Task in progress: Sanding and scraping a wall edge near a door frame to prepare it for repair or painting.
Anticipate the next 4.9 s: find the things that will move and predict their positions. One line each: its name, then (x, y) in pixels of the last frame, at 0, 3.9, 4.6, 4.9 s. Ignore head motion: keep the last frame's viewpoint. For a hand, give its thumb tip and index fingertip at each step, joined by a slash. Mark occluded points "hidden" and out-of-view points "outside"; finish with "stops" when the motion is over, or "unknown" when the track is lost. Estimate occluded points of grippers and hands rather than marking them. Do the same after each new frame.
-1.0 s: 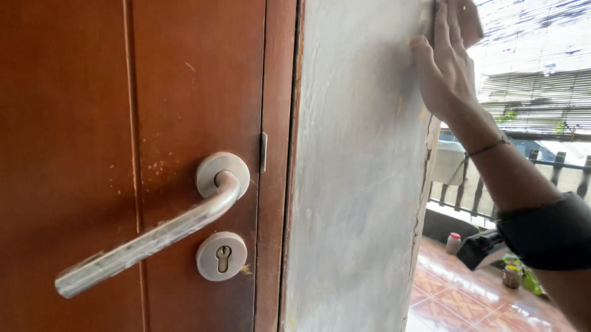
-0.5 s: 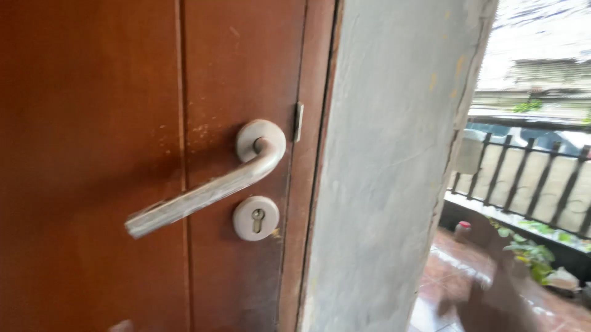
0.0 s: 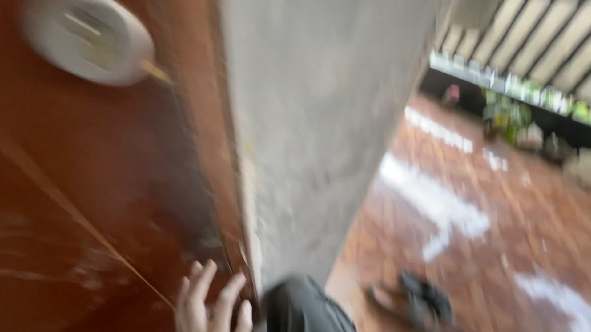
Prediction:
metal scraper with wooden handle: hidden (350, 258) (320, 251) (321, 249)
right hand: (367, 321)/(358, 306) (350, 282)/(359, 239) (313, 257)/(321, 238) (313, 256)/(323, 230)

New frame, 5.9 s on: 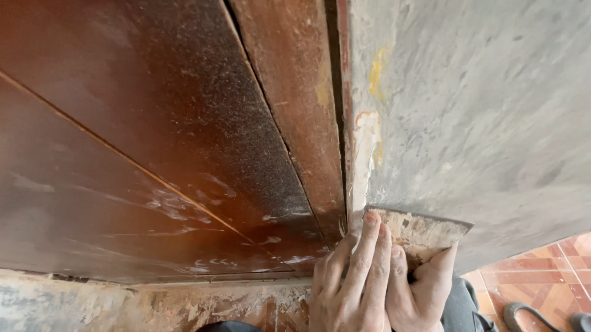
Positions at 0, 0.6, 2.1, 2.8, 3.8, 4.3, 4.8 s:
metal scraper with wooden handle: (415, 247) (423, 244) (467, 238) (468, 241) (475, 232) (467, 231) (456, 242)
left hand: (386, 273)/(380, 234) (402, 278)/(394, 239) (419, 279)/(421, 223) (409, 277)/(420, 225) (410, 269)/(420, 212) (400, 271)/(418, 216) (411, 276)/(405, 215)
right hand: (397, 248)/(433, 216) (411, 247)/(438, 214) (442, 240)/(476, 190) (443, 237)/(473, 196) (442, 234)/(478, 195) (440, 239)/(476, 194) (426, 248)/(461, 201)

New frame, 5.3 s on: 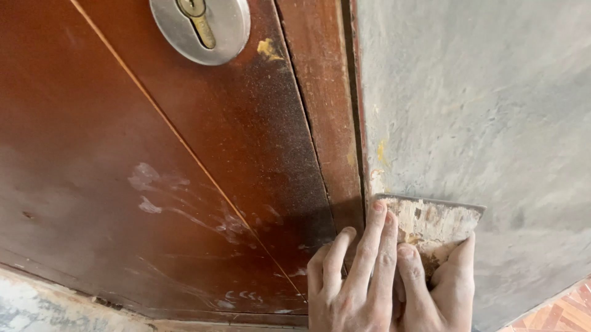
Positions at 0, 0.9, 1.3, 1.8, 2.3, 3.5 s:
metal scraper with wooden handle: (428, 236) (429, 222) (430, 219) (425, 224) (436, 218) (427, 225)
left hand: (394, 264)/(385, 219) (384, 256)/(388, 207) (381, 254)/(386, 203) (365, 252)/(374, 200) (363, 257)/(367, 204) (374, 258)/(381, 210)
right hand: (406, 243)/(434, 207) (409, 231)/(434, 193) (406, 231)/(431, 190) (404, 230)/(426, 198) (415, 227)/(442, 200) (407, 232)/(434, 198)

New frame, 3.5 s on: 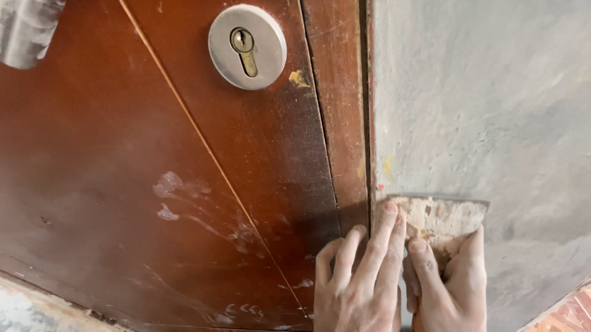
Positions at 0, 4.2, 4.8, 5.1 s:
metal scraper with wooden handle: (435, 234) (421, 292) (407, 264) (405, 267)
left hand: (389, 265)/(394, 221) outside (384, 313)/(381, 261) (391, 311)/(382, 266)
right hand: (418, 241)/(439, 211) outside/(446, 308) (393, 273)/(411, 244) (393, 275)/(412, 242)

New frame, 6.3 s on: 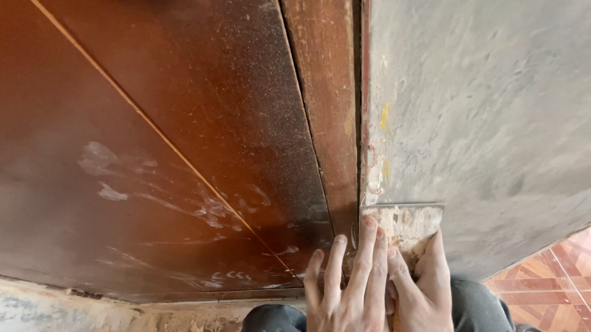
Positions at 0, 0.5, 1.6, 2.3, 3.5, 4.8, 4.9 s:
metal scraper with wooden handle: (404, 236) (411, 230) (431, 215) (428, 229) (424, 237) (424, 228) (427, 223)
left hand: (383, 276)/(378, 237) (385, 273)/(380, 227) (387, 264)/(398, 209) (393, 272)/(397, 220) (392, 278)/(388, 229) (384, 274)/(390, 223) (382, 280)/(394, 220)
right hand: (391, 247)/(408, 207) (395, 239)/(413, 196) (413, 227)/(432, 185) (410, 239)/(429, 199) (405, 247)/(430, 206) (407, 240)/(423, 202) (408, 234)/(428, 192)

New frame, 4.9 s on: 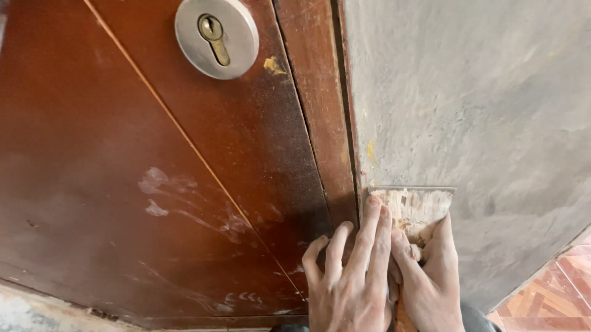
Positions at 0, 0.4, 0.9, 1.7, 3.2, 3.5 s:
metal scraper with wooden handle: (411, 221) (414, 221) (415, 222) (399, 231) (408, 216) (406, 214)
left hand: (373, 272)/(382, 217) (377, 271)/(384, 215) (382, 270)/(384, 212) (358, 282)/(368, 226) (368, 267)/(376, 211) (363, 262)/(374, 207)
right hand: (395, 230)/(412, 195) (400, 227)/(416, 198) (401, 229)/(417, 200) (384, 242)/(398, 211) (390, 222)/(404, 198) (392, 218)/(402, 200)

